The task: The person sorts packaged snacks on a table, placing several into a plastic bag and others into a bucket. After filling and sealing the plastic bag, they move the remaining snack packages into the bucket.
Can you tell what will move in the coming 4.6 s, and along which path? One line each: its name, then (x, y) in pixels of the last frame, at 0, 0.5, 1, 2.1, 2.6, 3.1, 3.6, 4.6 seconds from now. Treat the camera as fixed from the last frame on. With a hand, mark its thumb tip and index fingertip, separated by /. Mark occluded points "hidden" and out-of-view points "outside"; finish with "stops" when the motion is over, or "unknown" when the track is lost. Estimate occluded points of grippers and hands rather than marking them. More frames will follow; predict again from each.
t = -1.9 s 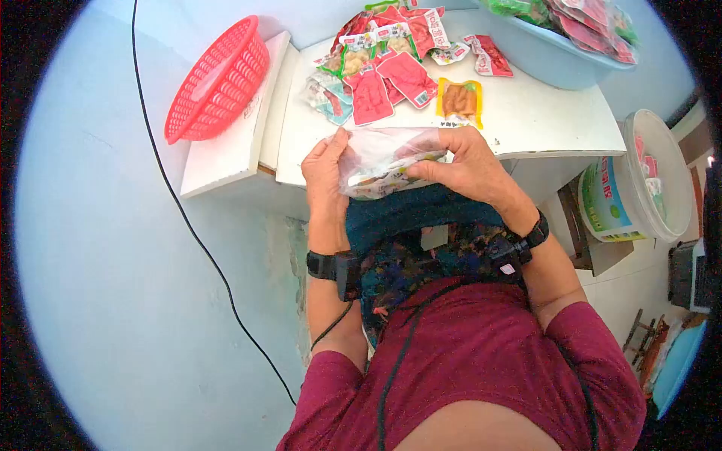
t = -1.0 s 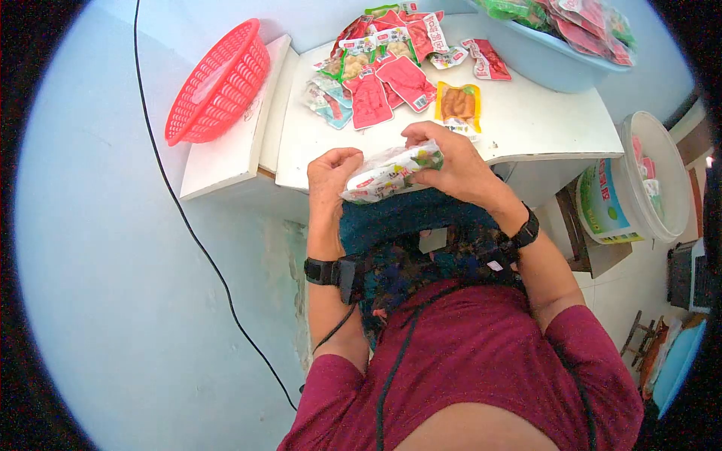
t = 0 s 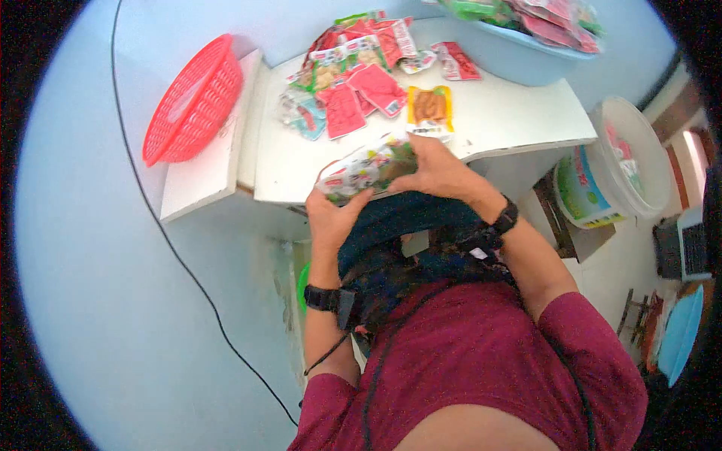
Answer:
clear bag of green snack packets: (367, 169) (404, 171) (513, 171) (627, 131) (624, 137) (618, 131) stops
left hand: (366, 190)/(343, 166) (366, 190)/(362, 176) (467, 170)/(460, 164) (439, 189)/(439, 188) (442, 194)/(447, 189) (436, 204)/(442, 196) (415, 188)/(421, 182) (305, 95)/(289, 92)
right hand: (390, 184)/(384, 147) (422, 191)/(423, 164) (526, 192)/(513, 155) (633, 151)/(634, 142) (624, 143)/(629, 144) (611, 154)/(610, 155) (612, 117)/(611, 121) (424, 81)/(428, 51)

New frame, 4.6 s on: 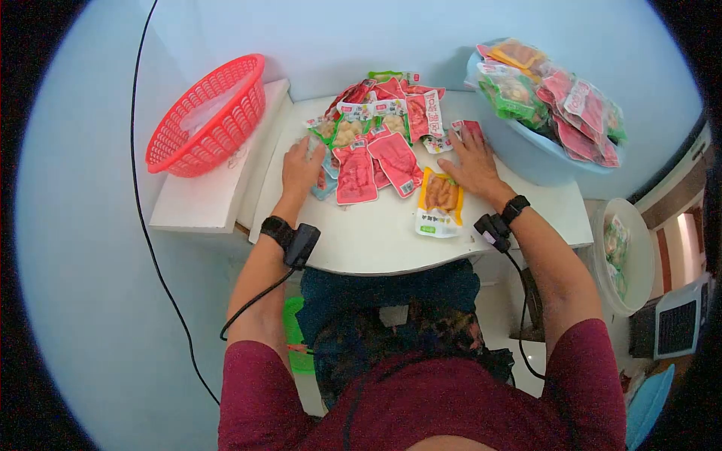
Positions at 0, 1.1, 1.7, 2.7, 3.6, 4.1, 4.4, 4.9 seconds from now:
clear bag of light blue packets: (323, 175) (337, 183) (335, 195) (330, 202) (333, 202) (314, 202) (301, 190) (302, 195)
red snack packet: (355, 175) (382, 194) (380, 204) (380, 204) (380, 204) (357, 216) (360, 217) (388, 200)
left hand: (323, 147)/(307, 137) (352, 194)/(331, 172) (340, 206)/(324, 188) (307, 169)/(297, 169) (321, 178)/(320, 162) (292, 187)/(296, 164) (333, 222)/(336, 198) (370, 206)/(369, 185)

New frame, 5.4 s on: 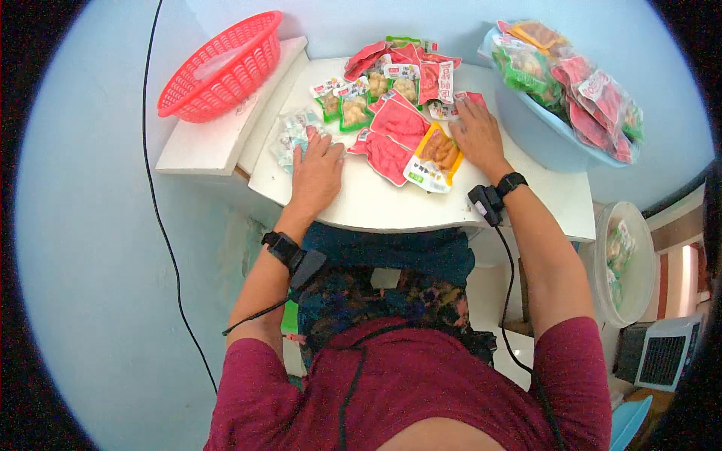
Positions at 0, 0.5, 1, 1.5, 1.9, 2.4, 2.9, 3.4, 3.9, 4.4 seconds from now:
clear zip bag: hidden hidden (233, 45) (245, 47) (243, 49) (212, 42) (250, 196) (314, 265) (348, 270) (343, 318)
left hand: (338, 163)/(339, 146) (318, 164)/(323, 149) (222, 53)/(218, 46) (226, 54)/(221, 61) (227, 69)/(220, 70) (184, 31)/(183, 24) (210, 205)/(217, 202) (256, 284)/(261, 281) (267, 278)/(262, 253) (293, 282)/(294, 273)
right hand: (454, 125)/(460, 101) (454, 125)/(460, 101) (455, 127)/(461, 101) (455, 127)/(460, 102) (455, 127)/(461, 102) (455, 126)/(461, 101) (455, 113)/(456, 100) (372, 228)/(354, 198) (390, 214)/(381, 215) (328, 289)/(334, 284)

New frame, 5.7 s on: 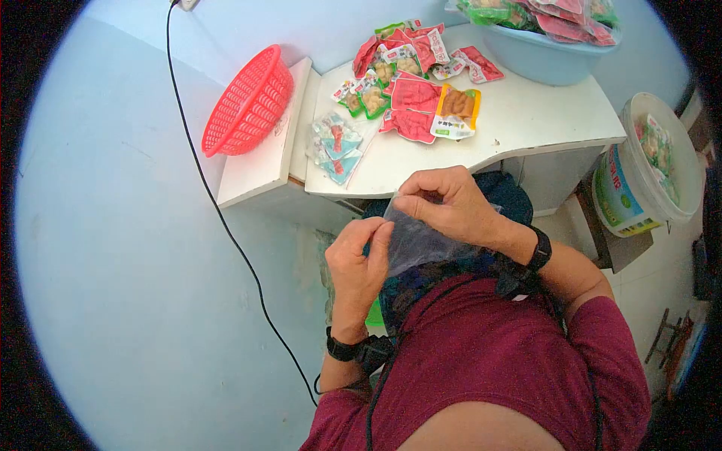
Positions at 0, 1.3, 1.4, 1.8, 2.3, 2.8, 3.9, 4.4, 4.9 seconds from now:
clear zip bag: (426, 239) (440, 201) (440, 200) (439, 186) (440, 182) (431, 175) (376, 152) (367, 162) (366, 148)
clear bag of light blue packets: (336, 147) (338, 139) (337, 138) (332, 125) (333, 102) stops
left hand: (386, 223)/(383, 221) (360, 154)/(331, 137) (364, 150)/(339, 130) (340, 146)/(338, 119) (328, 117)/(338, 93) (321, 104)/(323, 93) (328, 154)/(322, 150) (317, 157)/(308, 157) (404, 163)/(394, 153)
right hand: (399, 206)/(401, 206) (477, 148)/(478, 152) (481, 147)/(481, 151) (482, 140)/(484, 143) (484, 134)/(485, 139) (470, 116)/(469, 123) (411, 101)/(405, 106) (402, 124)/(403, 113) (405, 119)/(407, 112)

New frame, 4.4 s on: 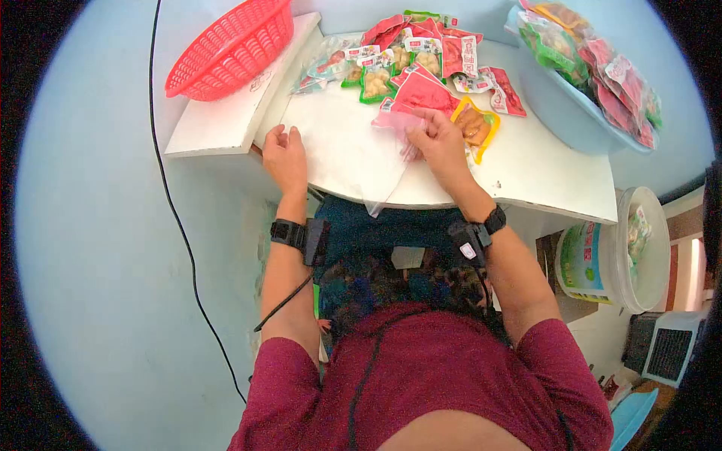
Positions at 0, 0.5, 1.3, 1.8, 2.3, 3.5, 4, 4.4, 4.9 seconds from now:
clear zip bag: (350, 156) (357, 142) (358, 133) (354, 131) (347, 126) (338, 132) (342, 128) (354, 134) (387, 144)
red snack packet: (400, 127) (400, 127) (400, 127) (400, 127) (400, 127) (422, 112) (461, 148) (441, 173) (415, 163)
left hand: (293, 131)/(282, 127) (396, 174)/(388, 160) (379, 154)/(373, 150) (379, 156)/(378, 152) (359, 137)/(354, 137) (351, 136)/(350, 140) (350, 136)/(348, 141) (377, 145)/(375, 143) (415, 172)/(412, 161)
right hand: (407, 129)/(410, 115) (413, 125)/(415, 115) (407, 133)/(401, 136) (401, 139)/(398, 133) (420, 138)/(425, 126) (444, 143)/(438, 132) (506, 138)/(493, 134) (488, 157)/(473, 152) (453, 156)/(435, 149)

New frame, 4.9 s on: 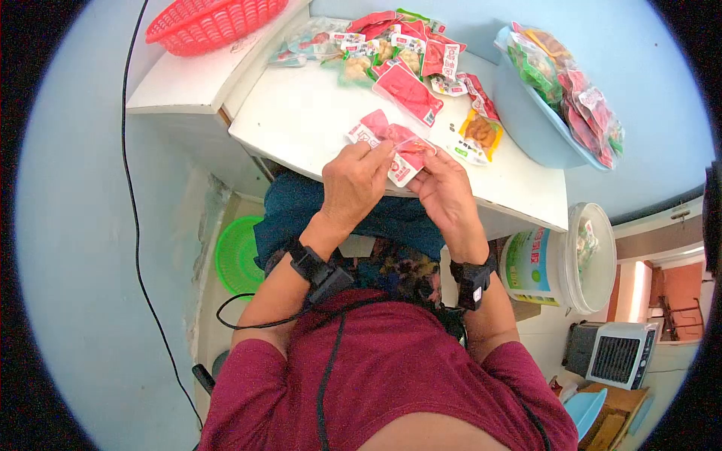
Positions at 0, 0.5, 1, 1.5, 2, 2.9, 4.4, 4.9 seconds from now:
red snack packet: (391, 147) (383, 130) (384, 127) (383, 128) (380, 124) (365, 113) (369, 107) (371, 109)
red snack packet: (408, 94) (408, 94) (408, 94) (408, 94) (408, 94) (408, 94) (408, 94) (433, 143)
right hand: (429, 146)/(412, 137) (396, 149)/(401, 132) (396, 149)/(420, 138) (414, 163)/(417, 147) (388, 183)/(388, 158) (377, 158)/(370, 127) (427, 127)/(421, 111) (437, 189)/(443, 160)

